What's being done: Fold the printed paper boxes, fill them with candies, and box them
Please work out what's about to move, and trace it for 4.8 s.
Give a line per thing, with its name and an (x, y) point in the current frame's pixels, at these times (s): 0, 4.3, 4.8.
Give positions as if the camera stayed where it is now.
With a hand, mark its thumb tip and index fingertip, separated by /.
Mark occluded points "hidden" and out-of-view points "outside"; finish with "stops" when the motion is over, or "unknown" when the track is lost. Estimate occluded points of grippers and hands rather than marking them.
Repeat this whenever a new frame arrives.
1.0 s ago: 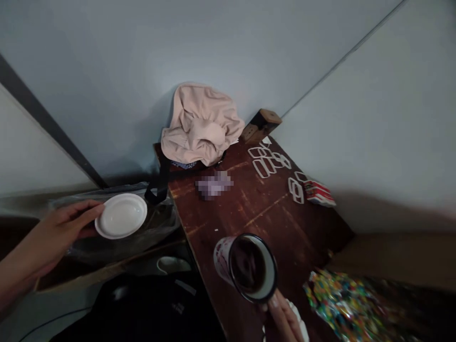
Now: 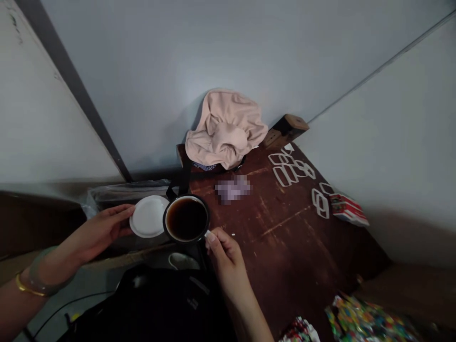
white enamel mug with dark drink: (187, 220) hidden (254, 267)
round white mug lid: (149, 217) hidden (153, 205)

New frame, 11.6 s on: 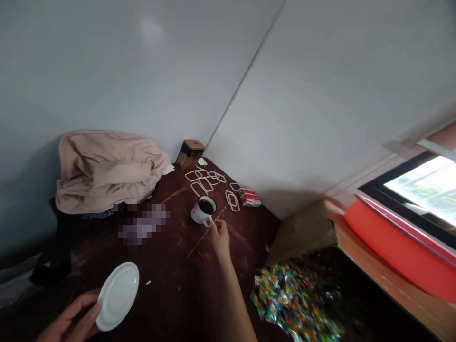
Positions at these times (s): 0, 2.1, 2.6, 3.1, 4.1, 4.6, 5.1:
right hand: (208, 222)/(210, 225) outside outside outside outside unknown

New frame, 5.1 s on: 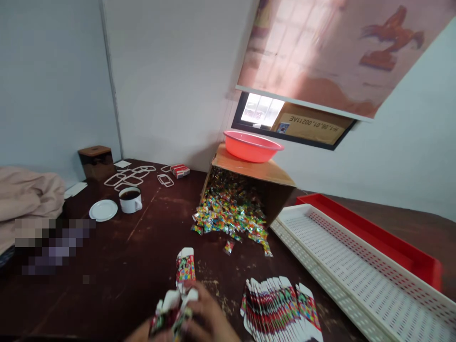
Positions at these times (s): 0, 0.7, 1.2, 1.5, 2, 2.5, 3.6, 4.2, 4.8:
colorful printed paper box: (182, 314) (167, 331) outside outside outside outside outside outside (174, 332)
colorful printed paper box: (163, 314) (157, 282) stops
small colorful candy packet: (229, 247) (229, 247) (229, 247) (229, 247) (229, 247) (229, 247) (229, 247) (207, 274) (175, 314)
left hand: (173, 304)/(171, 311) (178, 336)/(176, 330) outside outside outside outside outside/(147, 326) unknown
right hand: (183, 317)/(180, 308) (174, 336)/(164, 333) (190, 337)/(189, 332) outside outside outside outside/(157, 327) outside/(197, 321) (190, 311)/(180, 307)

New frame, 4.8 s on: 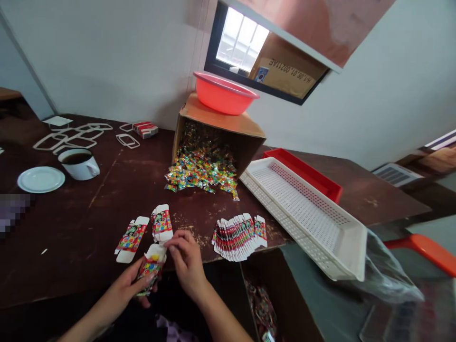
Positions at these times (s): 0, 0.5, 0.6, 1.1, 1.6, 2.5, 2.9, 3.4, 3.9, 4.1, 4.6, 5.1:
colorful printed paper box: (149, 272) (149, 279) (148, 277) (142, 292) (288, 312) hidden hidden hidden hidden hidden hidden hidden
colorful printed paper box: (132, 238) (132, 238) (132, 238) (132, 238) (132, 238) (121, 288) (130, 311) (144, 296) (143, 332) (145, 331) (139, 328) (120, 272)
left hand: (156, 269)/(161, 259) (151, 265)/(157, 264) (150, 270)/(152, 262) (154, 279)/(161, 273) (121, 258)/(124, 249) (135, 281)/(138, 281) (143, 300)/(145, 295) (147, 287)/(139, 270) (140, 298)/(150, 288) (139, 307)/(151, 296) (136, 319)/(148, 284) (121, 269)/(124, 263)
right hand: (164, 253)/(155, 252) (156, 268)/(152, 262) (153, 271)/(145, 266) (151, 279)/(146, 265) (216, 274)/(211, 266) (130, 278)/(129, 260) (133, 300)/(132, 294) (161, 270)/(164, 272) (144, 305)/(139, 309) (144, 306)/(140, 304) (158, 291)/(146, 277) (195, 206)/(193, 201)

